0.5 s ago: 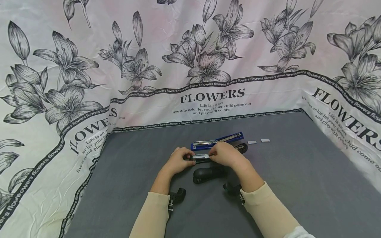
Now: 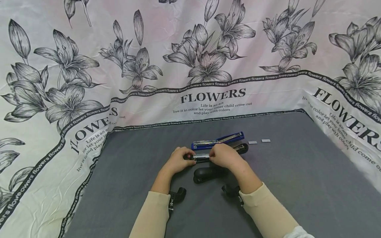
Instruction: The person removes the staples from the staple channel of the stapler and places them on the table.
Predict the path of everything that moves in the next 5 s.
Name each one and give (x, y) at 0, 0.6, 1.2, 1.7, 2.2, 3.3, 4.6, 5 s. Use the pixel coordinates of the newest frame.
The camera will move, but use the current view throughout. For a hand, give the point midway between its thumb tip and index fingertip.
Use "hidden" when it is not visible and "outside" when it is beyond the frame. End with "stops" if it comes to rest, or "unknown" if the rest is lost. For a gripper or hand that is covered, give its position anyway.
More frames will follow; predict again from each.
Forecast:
silver staple strip: (205, 156) (204, 155) (204, 156) (206, 151) (213, 149) (242, 139) (257, 154) (255, 157)
right hand: (212, 158) (210, 155) (208, 154) (211, 150) (219, 149) (247, 139) (262, 154) (259, 157)

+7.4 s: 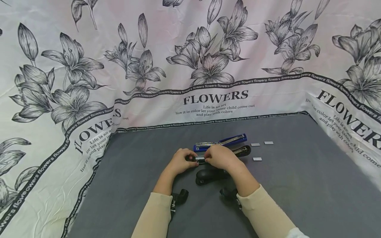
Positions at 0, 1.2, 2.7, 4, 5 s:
silver staple strip: (200, 158) (198, 157) (214, 144) (258, 135) (274, 153)
right hand: (207, 159) (201, 155) (220, 143) (262, 134) (279, 152)

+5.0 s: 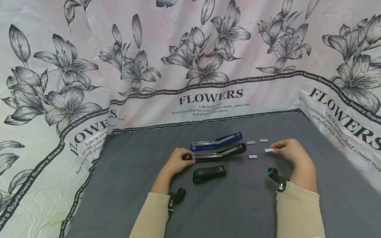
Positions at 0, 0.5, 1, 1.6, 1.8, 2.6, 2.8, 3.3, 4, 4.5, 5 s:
black stapler: (210, 174) (210, 174) (210, 174) (210, 174) (210, 174) (210, 174) (210, 174) (210, 174) (195, 175) (194, 175) (201, 171)
left hand: (198, 158) (198, 158) (198, 158) (198, 158) (198, 158) (197, 158) (197, 158) (195, 173) (202, 177) stops
right hand: (273, 149) (272, 153) (271, 148) (253, 140) (244, 143) (225, 146) (214, 152) (201, 169) (197, 175) (196, 175) (198, 168)

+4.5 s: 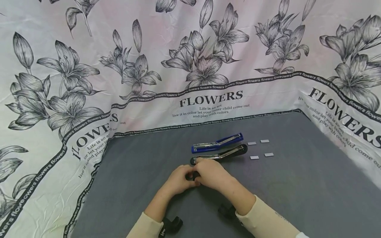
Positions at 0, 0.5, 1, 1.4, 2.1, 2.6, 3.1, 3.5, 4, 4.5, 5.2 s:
black stapler: (195, 176) (203, 172) (211, 175) (216, 174) (221, 174) (222, 174) (221, 174) (221, 174) (219, 174) (214, 176) (211, 177)
right hand: (197, 177) (200, 170) (215, 160) (226, 158) (243, 159) (252, 163) (251, 161) (242, 155) (223, 165) (219, 176) (216, 176)

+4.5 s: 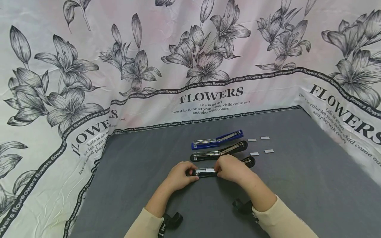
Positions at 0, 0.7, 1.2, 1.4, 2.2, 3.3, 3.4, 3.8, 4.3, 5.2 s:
silver staple strip: (210, 170) (208, 170) (208, 170) (207, 170) (209, 167) (228, 157) (231, 155) (244, 150) (257, 153) (258, 168)
right hand: (219, 173) (216, 172) (213, 168) (212, 168) (213, 166) (232, 156) (235, 155) (247, 151) (261, 152) (264, 168)

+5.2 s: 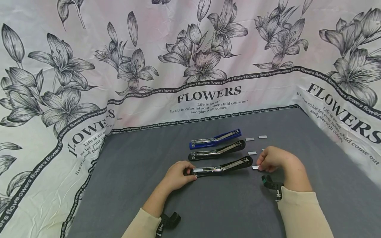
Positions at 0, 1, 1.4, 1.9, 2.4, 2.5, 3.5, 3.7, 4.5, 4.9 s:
black stapler: (218, 170) (219, 170) (218, 170) (218, 169) (214, 171) (214, 172) (233, 166) (233, 166) (232, 165) (237, 164)
right hand: (262, 167) (254, 142) (242, 141) (222, 146) (206, 159) (205, 161) (205, 173) (204, 171) (199, 167) (202, 164)

